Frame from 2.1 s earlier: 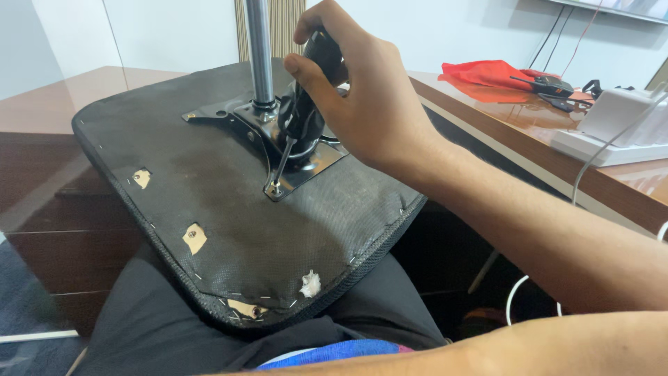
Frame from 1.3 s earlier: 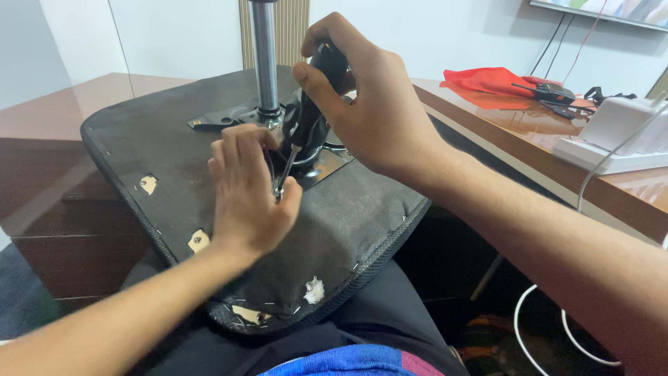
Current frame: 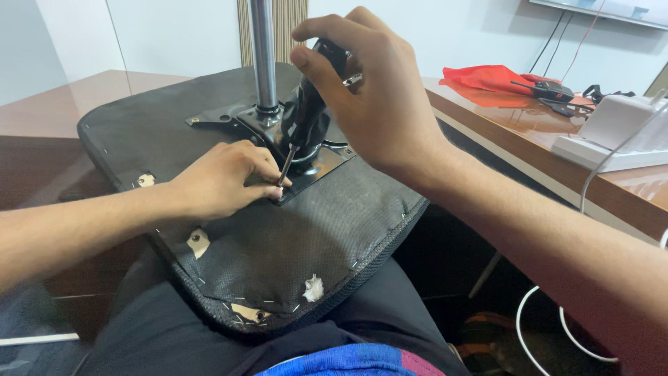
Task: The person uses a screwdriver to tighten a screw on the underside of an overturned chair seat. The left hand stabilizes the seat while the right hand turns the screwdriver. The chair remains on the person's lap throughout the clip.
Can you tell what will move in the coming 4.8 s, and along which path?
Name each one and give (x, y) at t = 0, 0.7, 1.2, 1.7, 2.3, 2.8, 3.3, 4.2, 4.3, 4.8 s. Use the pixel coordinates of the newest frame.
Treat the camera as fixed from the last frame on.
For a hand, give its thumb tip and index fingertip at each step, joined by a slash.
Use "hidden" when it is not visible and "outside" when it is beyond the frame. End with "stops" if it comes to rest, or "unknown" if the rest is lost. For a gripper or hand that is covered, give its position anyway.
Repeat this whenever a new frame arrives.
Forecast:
right hand: (296, 56)/(297, 37) (314, 39)/(318, 66) (295, 59)/(306, 32) (309, 52)/(311, 56) (278, 65)/(283, 23) (307, 64)/(307, 61) (291, 53)/(293, 42) (307, 57)/(310, 57) (300, 51)/(307, 56) (301, 57)/(298, 39)

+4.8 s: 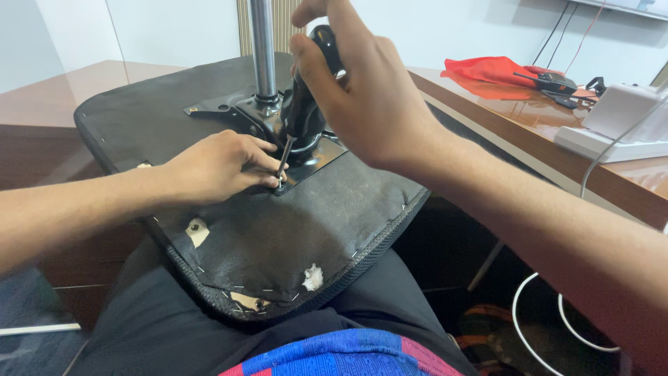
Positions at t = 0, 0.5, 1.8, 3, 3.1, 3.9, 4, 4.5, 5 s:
right hand: (302, 44)/(299, 26) (288, 43)/(305, 42) (295, 53)/(297, 45) (290, 46)/(300, 42) (290, 55)/(299, 29) (283, 55)/(291, 40) (278, 56)/(291, 37) (289, 63)/(293, 25) (289, 44)/(306, 56)

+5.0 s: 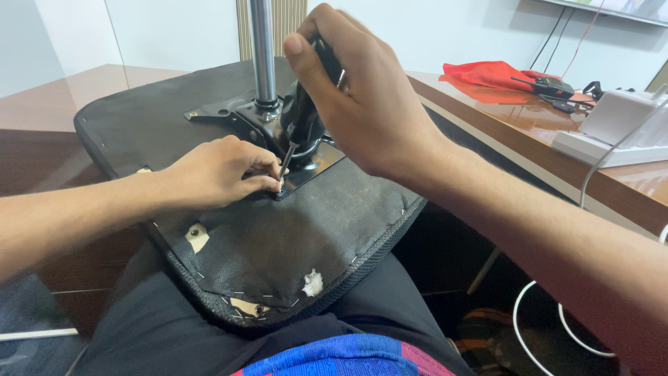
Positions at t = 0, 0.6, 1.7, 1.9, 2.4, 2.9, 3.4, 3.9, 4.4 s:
black-handled screwdriver: (304, 110) (297, 103) (298, 100) (299, 104) (298, 106) (293, 99) (289, 103) stops
right hand: (291, 47)/(307, 58) (291, 52)/(294, 21) (295, 49)/(299, 18) (303, 50)/(299, 32) (289, 47)/(297, 46) (287, 55)/(295, 15) (277, 53)/(279, 12) (286, 54)/(277, 5) (266, 41)/(267, 14)

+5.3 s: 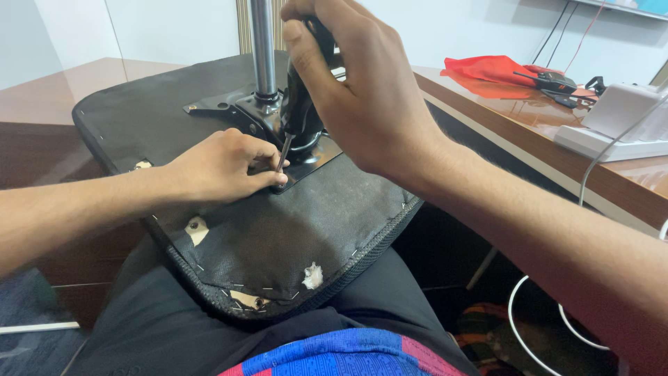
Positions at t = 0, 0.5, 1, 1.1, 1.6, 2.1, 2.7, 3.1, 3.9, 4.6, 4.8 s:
left hand: (281, 181)/(271, 176) (280, 186)/(271, 178) (275, 184)/(293, 175) (276, 185)/(291, 176) (276, 183)/(282, 179) (277, 180)/(273, 179) (278, 184)/(287, 178) (285, 185)/(273, 179) (278, 180)/(285, 175) (277, 184)/(289, 176) (276, 186)/(293, 176)
right hand: (290, 29)/(284, 19) (279, 39)/(294, 3) (296, 46)/(287, 15) (293, 40)/(285, 13) (282, 52)/(281, 3) (305, 56)/(299, 42) (277, 62)/(269, 16) (293, 63)/(284, 29) (270, 61)/(272, 4) (276, 56)/(283, 52) (268, 61)/(266, 34)

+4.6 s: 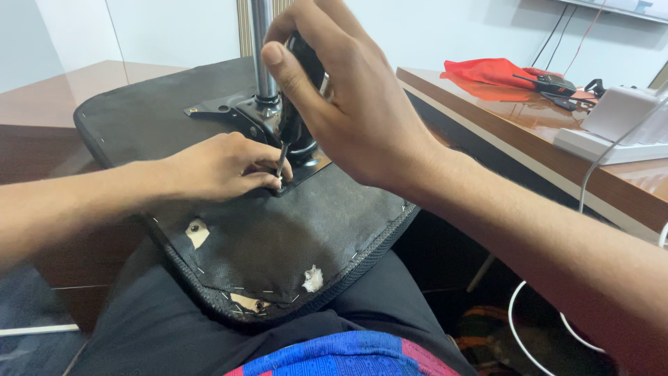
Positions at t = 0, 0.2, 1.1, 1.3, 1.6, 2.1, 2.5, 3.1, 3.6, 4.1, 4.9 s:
left hand: (278, 185)/(290, 177) (277, 187)/(294, 177) (278, 181)/(273, 179) (274, 187)/(289, 177) (272, 186)/(290, 177) (277, 182)/(279, 179) (284, 186)/(280, 180) (279, 181)/(286, 174) stops
right hand: (277, 58)/(284, 54) (269, 63)/(268, 36) (290, 61)/(293, 44) (280, 51)/(285, 46) (271, 60)/(268, 25) (285, 62)/(282, 25) (287, 50)/(290, 50) (270, 54)/(273, 41) (286, 60)/(281, 29) (270, 47)/(279, 46) (280, 55)/(264, 10)

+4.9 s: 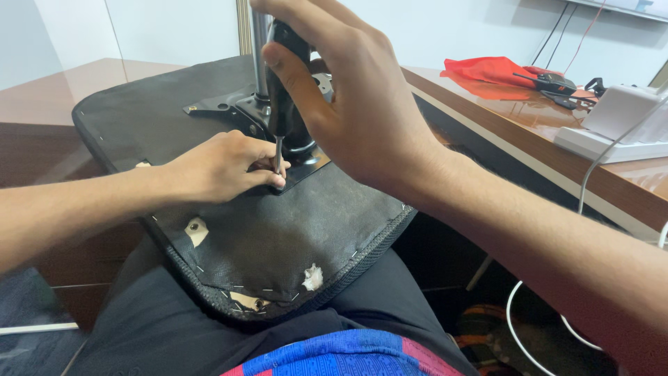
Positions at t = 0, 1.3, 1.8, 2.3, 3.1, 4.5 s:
right hand: (278, 54)/(262, 9) (271, 38)/(259, 11) (267, 49)/(259, 17) (274, 52)/(265, 13) (273, 45)/(266, 0) (284, 50)/(272, 15)

